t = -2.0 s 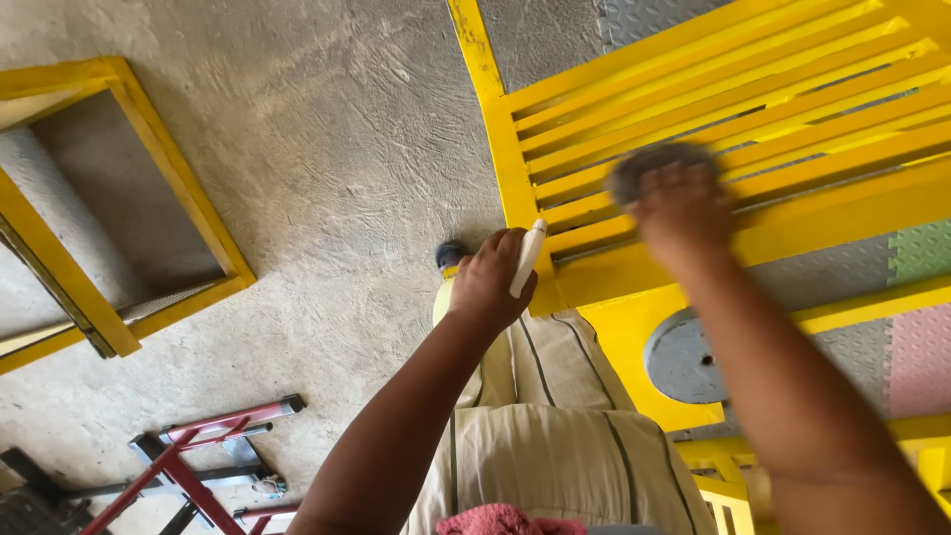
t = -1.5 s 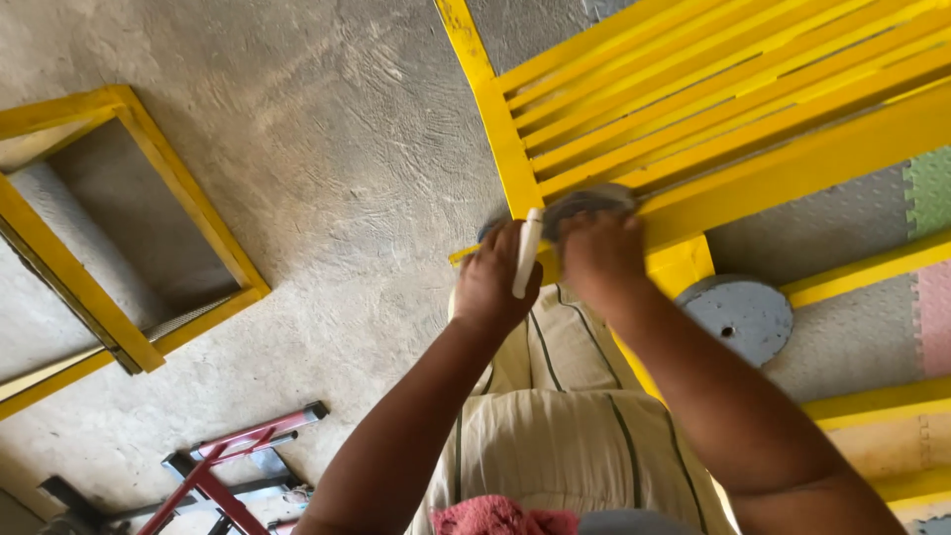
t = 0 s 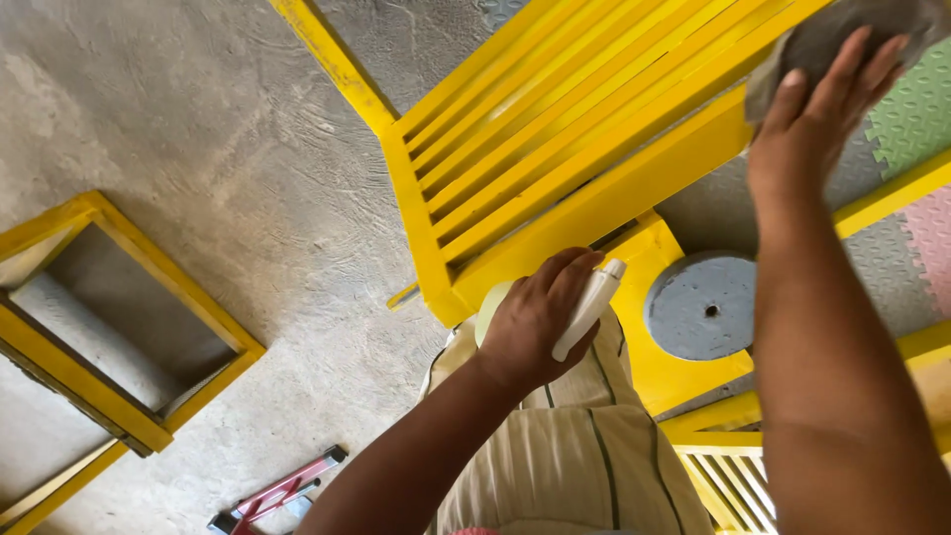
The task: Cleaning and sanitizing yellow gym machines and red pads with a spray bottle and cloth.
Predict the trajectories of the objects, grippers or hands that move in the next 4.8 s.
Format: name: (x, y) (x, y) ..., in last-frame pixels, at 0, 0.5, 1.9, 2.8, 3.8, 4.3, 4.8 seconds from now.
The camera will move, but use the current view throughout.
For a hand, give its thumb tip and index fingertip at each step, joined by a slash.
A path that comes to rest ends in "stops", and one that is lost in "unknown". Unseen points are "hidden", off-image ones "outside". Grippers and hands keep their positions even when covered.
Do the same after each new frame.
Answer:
white spray bottle: (565, 309) (666, 236) (736, 185) (645, 208) (487, 273) (526, 243) (652, 147)
gray cleaning cloth: (835, 53) (895, 15) (790, 88) (784, 77) (713, 68) (580, 140) outside
left hand: (595, 326)/(598, 255) (695, 253)/(703, 170) (760, 199)/(762, 127) (667, 215)/(656, 138) (512, 282)/(489, 215) (555, 254)/(534, 179) (679, 160)/(668, 73)
right hand: (795, 99)/(855, 49) (834, 52)/(915, 9) (737, 139)/(778, 81) (752, 115)/(769, 59) (668, 97)/(694, 49) (560, 187)/(551, 137) (835, 15)/outside

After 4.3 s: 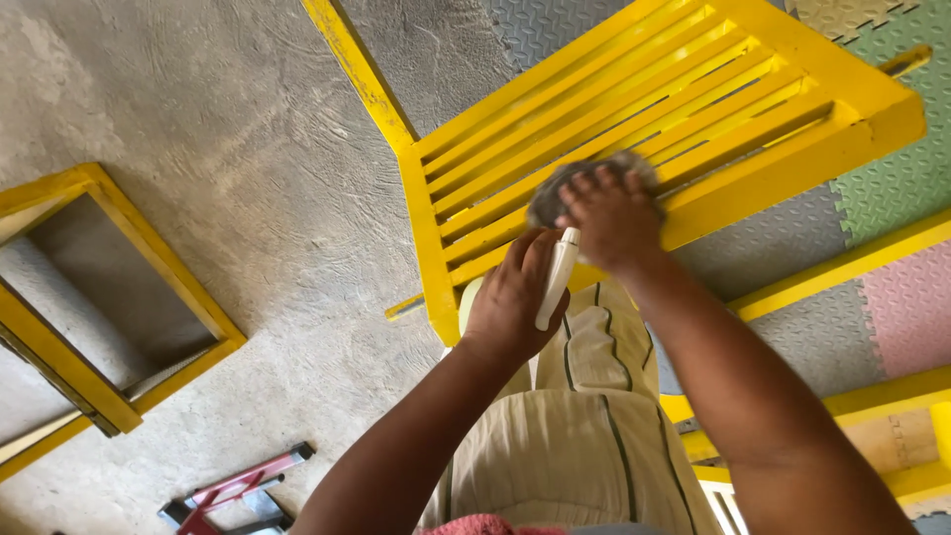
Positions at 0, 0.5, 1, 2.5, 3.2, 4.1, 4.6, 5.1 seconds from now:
white spray bottle: (541, 285) (660, 218) (750, 164) (730, 137) (624, 155) (513, 176) (445, 234) (404, 254)
gray cleaning cloth: (591, 190) (844, 102) (798, 67) (769, 48) (643, 82) (731, 40) (509, 160) (661, 92)
left hand: (565, 297)/(556, 232) (680, 231)/(680, 159) (773, 178)/(786, 100) (745, 159)/(751, 76) (629, 169)/(624, 93) (526, 159)/(493, 117) (458, 213)/(428, 179) (413, 234)/(379, 196)
right hand: (569, 229)/(565, 182) (821, 119)/(846, 83) (780, 64)/(792, 28) (721, 56)/(735, 20) (621, 103)/(620, 67) (690, 61)/(699, 24) (489, 186)/(486, 157) (623, 112)/(645, 78)

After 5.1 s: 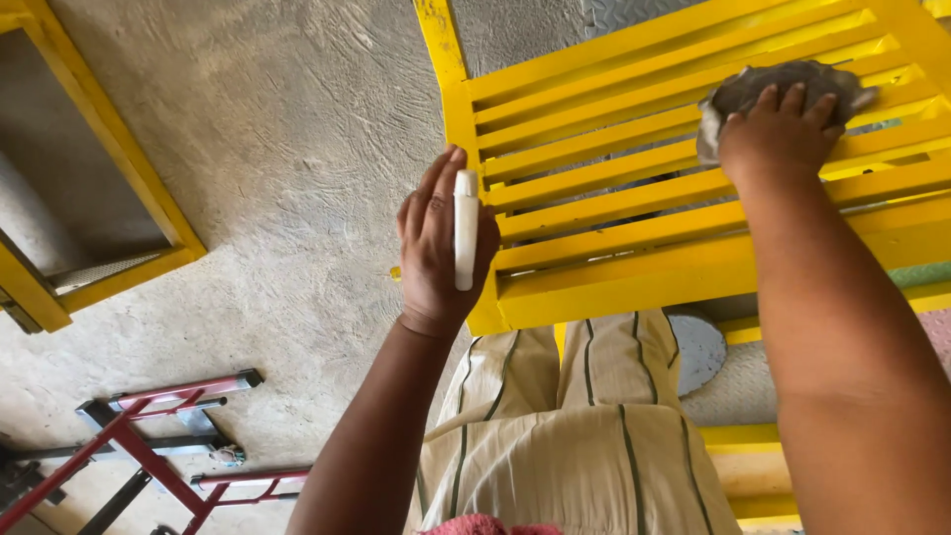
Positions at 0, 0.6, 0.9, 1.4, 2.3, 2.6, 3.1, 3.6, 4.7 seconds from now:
white spray bottle: (465, 236) (449, 271) (457, 282) (499, 303) (741, 310) (853, 288) outside outside outside
gray cleaning cloth: (780, 104) (516, 187) (672, 159) (562, 200) (907, 231) outside outside outside outside
left hand: (481, 213)/(453, 155) (465, 248)/(443, 204) (473, 257)/(450, 210) (518, 288)/(507, 233) (752, 316)/(799, 244) (861, 295)/(929, 227) outside outside outside
right hand: (728, 115)/(763, 81) (492, 213)/(496, 204) (642, 183)/(648, 173) (537, 248)/(531, 237) (853, 257)/(905, 217) outside outside (937, 190)/(948, 161) (917, 164)/(918, 102)

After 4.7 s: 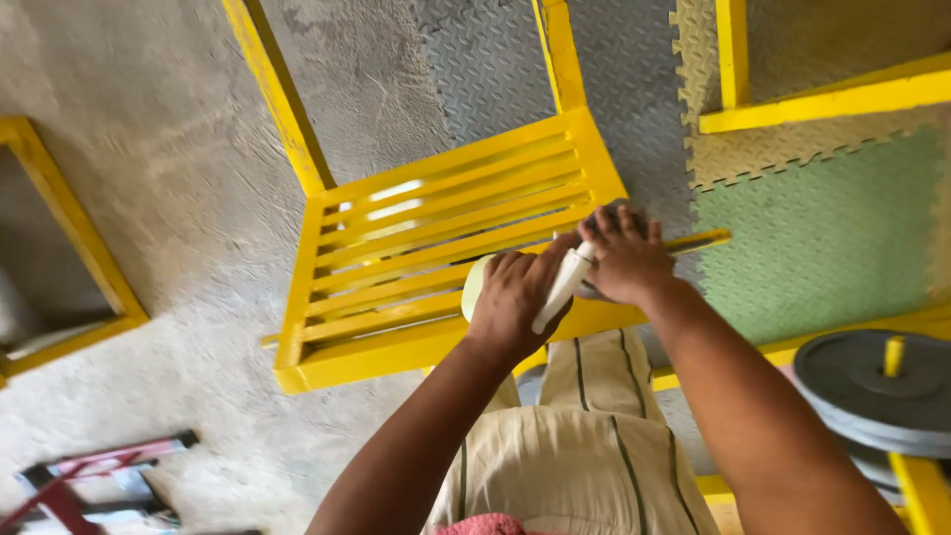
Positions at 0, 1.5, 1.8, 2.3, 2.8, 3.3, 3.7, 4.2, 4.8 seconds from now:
white spray bottle: (547, 288) (597, 378) (615, 347) (651, 336) (668, 393) (711, 442) (752, 417) (753, 342) (707, 246)
gray cleaning cloth: (609, 241) (600, 258) (598, 256) (609, 262) (619, 281) (601, 306) (606, 311) (626, 271) (608, 218)
left hand: (565, 301)/(569, 234) (621, 371)/(580, 323) (632, 341)/(589, 294) (665, 323)/(623, 296) (679, 381)/(635, 359) (714, 428)/(668, 413) (759, 401)/(703, 385) (762, 328)/(699, 311) (719, 234)/(659, 223)
right hand: (578, 265)/(582, 221) (607, 295)/(589, 252) (606, 294)/(588, 252) (648, 302)/(611, 273) (651, 319)/(609, 285) (636, 331)/(593, 325) (634, 333)/(598, 329) (667, 288)/(623, 275) (640, 235)/(602, 223)

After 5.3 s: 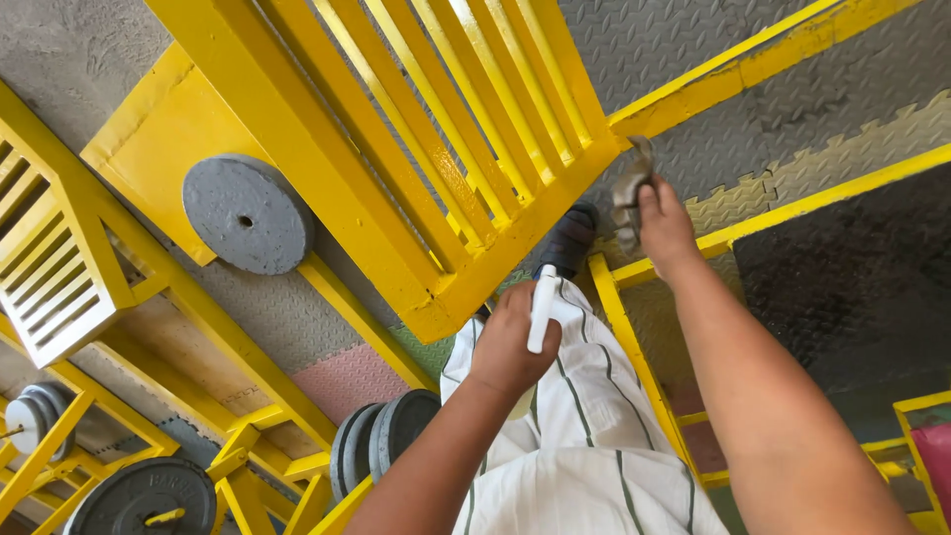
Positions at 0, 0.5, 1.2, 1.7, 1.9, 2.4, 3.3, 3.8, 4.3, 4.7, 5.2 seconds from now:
white spray bottle: (539, 314) (527, 340) (571, 284) (581, 283) (585, 281) (532, 332) (381, 398) (330, 393) (239, 377) (247, 280) (297, 243)
gray cleaning cloth: (633, 193) (557, 228) (574, 165) (607, 154) (574, 180) (522, 220) (449, 243) (403, 171) (403, 163) outside outside
left hand: (553, 325)/(539, 285) (540, 337)/(528, 290) (586, 288)/(573, 235) (593, 284)/(582, 235) (599, 280)/(587, 230) (552, 322)/(541, 276) (406, 381)/(371, 337) (351, 379)/(304, 331) (268, 338)/(203, 285) (282, 245)/(199, 181) (328, 214)/(256, 152)
right hand: (644, 188)/(641, 172) (555, 276)/(554, 238) (562, 203)/(564, 163) (596, 165)/(611, 138) (568, 207)/(575, 171) (537, 268)/(534, 214) (459, 273)/(429, 235) (420, 225)/(384, 178) (421, 218)/(385, 178) (332, 36)/outside outside

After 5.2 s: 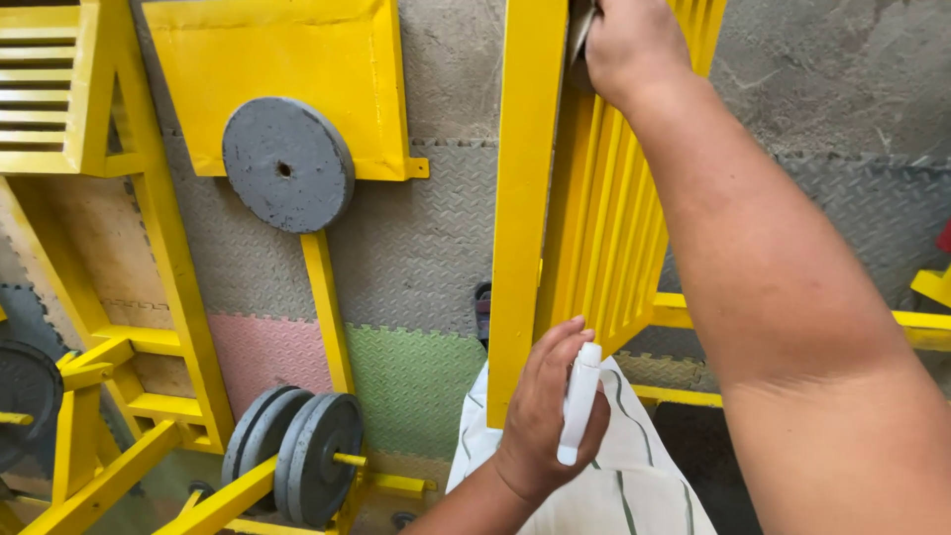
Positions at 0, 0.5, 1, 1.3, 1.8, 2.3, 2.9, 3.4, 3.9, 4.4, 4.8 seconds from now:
white spray bottle: (578, 404) (554, 440) (531, 487) (528, 505) (542, 470) (583, 370) (599, 328) (598, 368) (581, 453) (563, 495) (579, 459)
gray cleaning cloth: (584, 33) (586, 97) (562, 323) (595, 356) (579, 300) (597, 147) (657, 17) (631, 70) (605, 249) (620, 342) (605, 305)
left hand: (596, 388)/(585, 336) (571, 425)/(570, 378) (549, 477)/(553, 433) (547, 498)/(555, 459) (559, 463)/(564, 418) (605, 354)/(597, 305) (621, 310)/(609, 261) (620, 354)/(610, 306) (603, 444)/(605, 400) (586, 488)/(592, 449) (602, 454)/(604, 413)
right hand: (604, 11)/outside (570, 174)/(566, 112) (534, 377)/(542, 340) (585, 391)/(596, 358) (568, 337)/(566, 310) (592, 185)/(592, 137) outside (634, 107)/(618, 65) (590, 291)/(587, 265) (623, 374)/(624, 343) (604, 343)/(596, 321)

